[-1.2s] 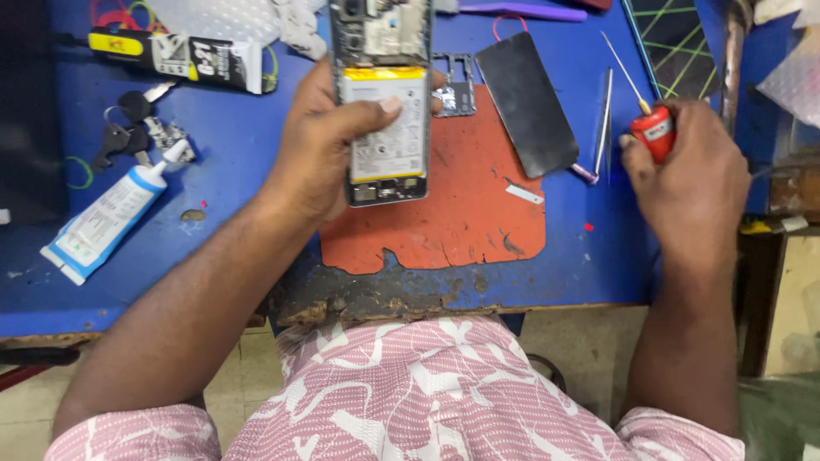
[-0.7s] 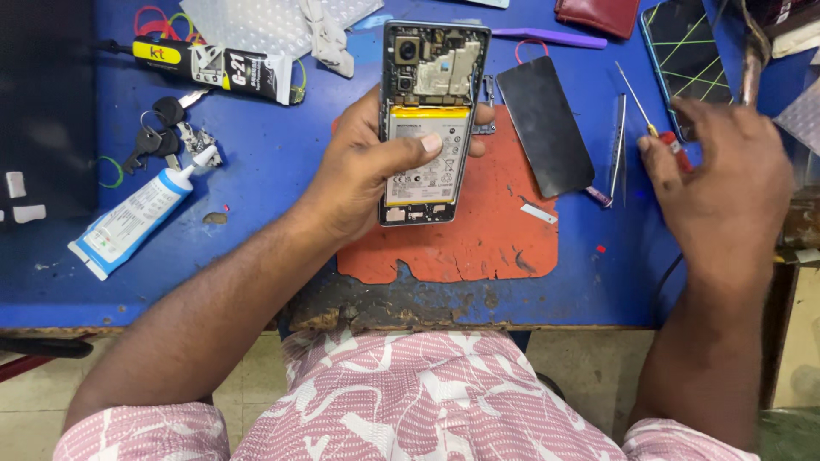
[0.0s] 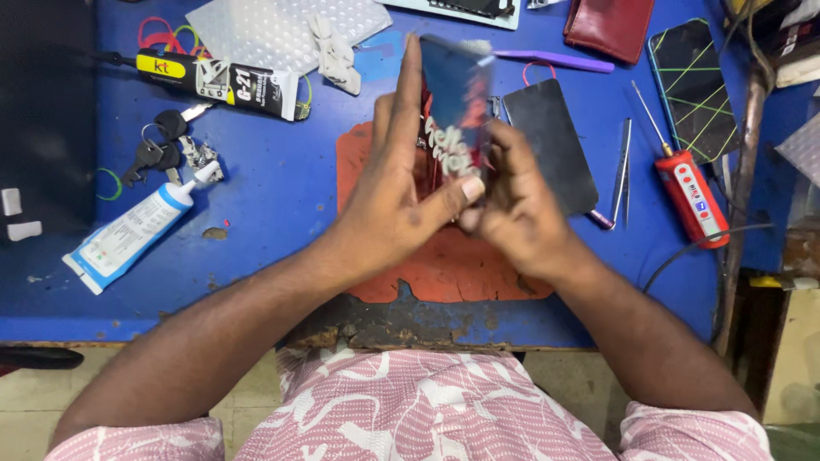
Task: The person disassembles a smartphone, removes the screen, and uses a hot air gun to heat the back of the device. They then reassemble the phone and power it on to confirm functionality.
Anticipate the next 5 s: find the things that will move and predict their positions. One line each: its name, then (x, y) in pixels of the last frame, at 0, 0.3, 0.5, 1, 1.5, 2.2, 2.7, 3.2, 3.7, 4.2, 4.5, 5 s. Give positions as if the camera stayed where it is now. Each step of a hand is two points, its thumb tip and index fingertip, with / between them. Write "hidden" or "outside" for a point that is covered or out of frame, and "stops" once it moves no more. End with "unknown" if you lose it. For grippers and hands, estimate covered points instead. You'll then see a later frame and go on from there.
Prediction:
smartphone with open back: (455, 118) (473, 129) (480, 131) (491, 129) (492, 134) (493, 134) (492, 139) (489, 140) (490, 141) (490, 141) (493, 142) (496, 145)
left hand: (464, 177)/(401, 49) (435, 144)/(426, 49) (432, 144)/(435, 62) (434, 138)/(455, 126) (436, 144)/(455, 115) (439, 145)/(460, 116) (437, 146)/(458, 118) (435, 147)/(455, 119) (437, 147)/(457, 119) (435, 149)/(458, 123) (438, 151)/(462, 125) (440, 155)/(463, 129)
right hand: (466, 212)/(475, 114) (509, 181)/(475, 114) (516, 178)/(477, 121) (554, 154)/(488, 121) (559, 160)/(488, 128) (556, 158)/(487, 128) (554, 162)/(483, 139) (556, 162)/(481, 140) (556, 165)/(480, 137) stops

